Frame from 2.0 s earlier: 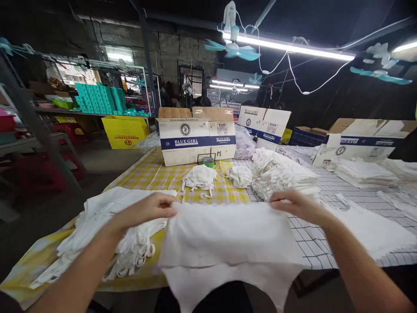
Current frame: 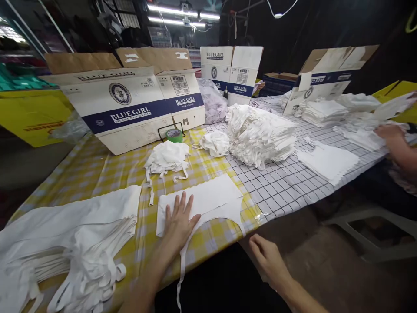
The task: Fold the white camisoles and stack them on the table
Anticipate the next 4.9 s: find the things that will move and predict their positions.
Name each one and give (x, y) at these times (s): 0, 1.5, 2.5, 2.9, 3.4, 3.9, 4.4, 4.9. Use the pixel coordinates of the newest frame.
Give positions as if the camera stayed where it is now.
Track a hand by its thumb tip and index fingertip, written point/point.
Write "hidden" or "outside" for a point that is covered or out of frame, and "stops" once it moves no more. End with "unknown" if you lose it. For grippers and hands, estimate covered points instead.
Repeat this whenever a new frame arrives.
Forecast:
white camisole: (202, 202) (195, 213) (193, 212) (196, 211) (190, 211) stops
right hand: (252, 238)/(249, 240) (333, 279)/(318, 242) (329, 230)/(326, 246) (274, 232)/(274, 248) (261, 229)/(258, 234) (260, 232)/(258, 232) (246, 234)/(244, 239) (251, 229)/(249, 243)

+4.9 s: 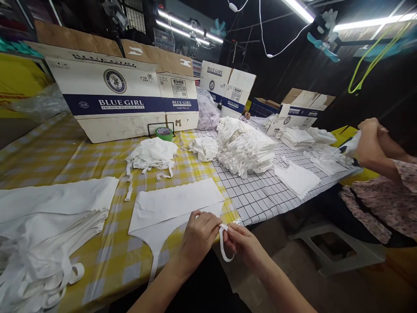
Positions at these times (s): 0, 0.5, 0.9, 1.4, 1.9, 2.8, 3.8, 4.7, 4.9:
white camisole: (175, 209) (174, 208) (170, 208) (167, 209) (168, 208) (169, 209) (181, 207) (177, 214) (172, 220)
left hand: (216, 225)/(224, 223) (215, 228)/(216, 233) (200, 210)/(201, 208) (197, 205)/(201, 206) (198, 205)/(200, 207) (198, 204)/(200, 208) (148, 225)/(153, 207) (144, 240)/(150, 219) unknown
right hand: (231, 226)/(227, 241) (219, 231)/(216, 229) (218, 197)/(219, 200) (210, 197)/(210, 201) (201, 202)/(199, 206) (205, 204)/(203, 207) (227, 255)/(224, 251) outside outside

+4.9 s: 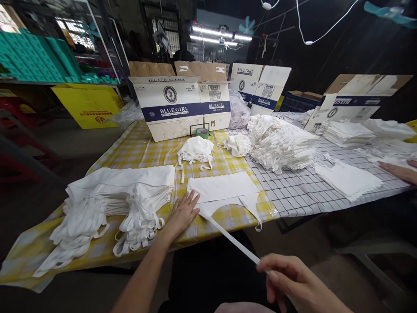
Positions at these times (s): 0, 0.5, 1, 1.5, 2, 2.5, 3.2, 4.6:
right hand: (271, 273)/(260, 273) (239, 213)/(238, 226) (226, 211)/(229, 225) (219, 218)/(218, 210) (220, 197)/(219, 201) (218, 194)/(215, 197) (218, 194)/(216, 196) (227, 261)/(220, 237)

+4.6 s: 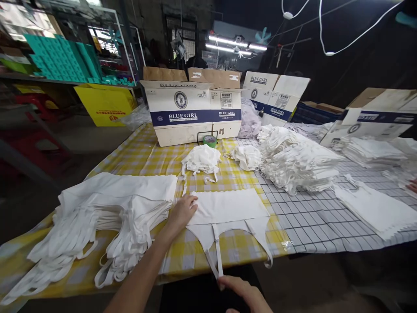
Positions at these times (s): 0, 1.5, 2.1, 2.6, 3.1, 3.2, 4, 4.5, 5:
white camisole: (225, 211) (236, 195) (234, 227) (202, 241) (46, 218) (86, 195) (125, 193) stops
right hand: outside/(223, 280) (289, 196)/(286, 194) (286, 244)/(274, 232) (276, 226)/(275, 235) (136, 190)/(140, 202) (152, 178)/(154, 186) (152, 187)/(149, 176) (197, 164)/(197, 155) (208, 156)/(206, 156)

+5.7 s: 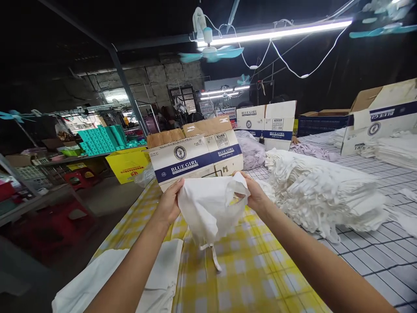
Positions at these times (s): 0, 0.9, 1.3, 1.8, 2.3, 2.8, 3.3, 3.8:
white camisole: (210, 207) (229, 277) (246, 269) (249, 300) (242, 311) (250, 286) (233, 305) outside
left hand: (184, 180)/(188, 183) outside/(280, 292) outside outside outside outside outside outside
right hand: (237, 178)/(235, 176) (250, 260)/(240, 262) (264, 223)/(258, 222) (280, 265)/(267, 257) (280, 282)/(284, 288) (263, 189)/(265, 194) (249, 253)/(247, 250) unknown

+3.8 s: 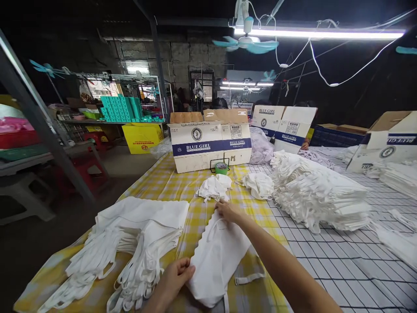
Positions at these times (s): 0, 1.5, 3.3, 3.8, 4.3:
white camisole: (218, 255) (231, 243) (239, 252) (258, 285) (253, 267)
left hand: (197, 266)/(193, 274) (193, 220)/(186, 226) (159, 216)/(159, 218) (163, 238)/(159, 239) (192, 232)/(195, 238)

